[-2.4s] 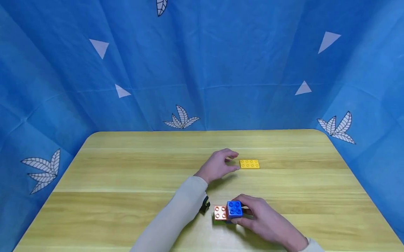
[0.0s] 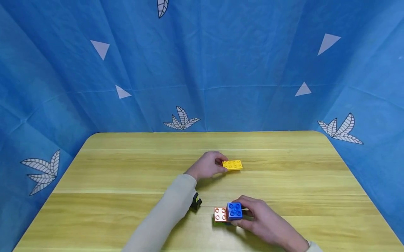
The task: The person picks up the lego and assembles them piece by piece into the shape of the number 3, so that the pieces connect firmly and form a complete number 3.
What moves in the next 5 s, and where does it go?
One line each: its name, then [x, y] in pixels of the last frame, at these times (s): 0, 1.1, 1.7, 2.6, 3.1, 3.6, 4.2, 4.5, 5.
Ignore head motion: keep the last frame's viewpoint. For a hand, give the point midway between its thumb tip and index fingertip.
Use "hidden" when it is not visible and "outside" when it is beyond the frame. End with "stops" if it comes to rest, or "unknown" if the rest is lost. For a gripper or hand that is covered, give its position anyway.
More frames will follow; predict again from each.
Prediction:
yellow flat lego plate: [232, 165] [220, 170] [221, 174] [212, 177] [211, 179] [210, 180] stops
left hand: [229, 165] [217, 171] [217, 174] [209, 178] [207, 180] [206, 182] stops

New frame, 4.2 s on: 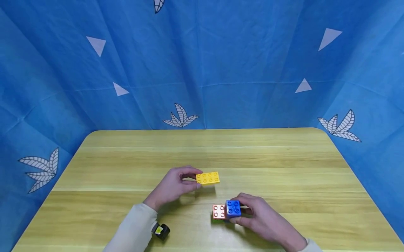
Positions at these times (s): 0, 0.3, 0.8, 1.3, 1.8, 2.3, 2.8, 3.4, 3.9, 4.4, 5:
yellow flat lego plate: [208, 178] [206, 178] [208, 181] [210, 183] [215, 187] [220, 195] [227, 204] stops
left hand: [203, 179] [202, 179] [203, 181] [205, 183] [210, 187] [215, 196] [222, 204] stops
right hand: [228, 212] [228, 212] [228, 212] [228, 213] [229, 212] [228, 211] [229, 213] [228, 215] [228, 209] [230, 203] [229, 205]

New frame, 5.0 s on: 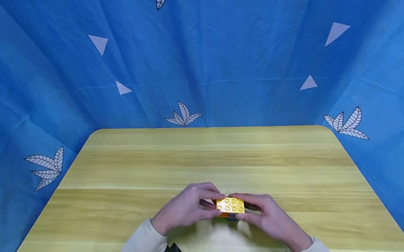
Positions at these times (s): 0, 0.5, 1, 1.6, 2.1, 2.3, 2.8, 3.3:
yellow flat lego plate: [230, 205] [230, 205] [230, 205] [231, 190] [231, 170] [227, 163] [227, 160] [226, 156]
blue, orange and green lego stack: [229, 216] [229, 216] [229, 216] [230, 208] [233, 194] [231, 186] [231, 180] [230, 173]
left hand: [224, 205] [224, 204] [222, 212] [224, 203] [222, 188] [221, 182] [222, 177] [220, 170]
right hand: [233, 204] [233, 204] [233, 204] [234, 189] [237, 169] [237, 166] [239, 164] [236, 159]

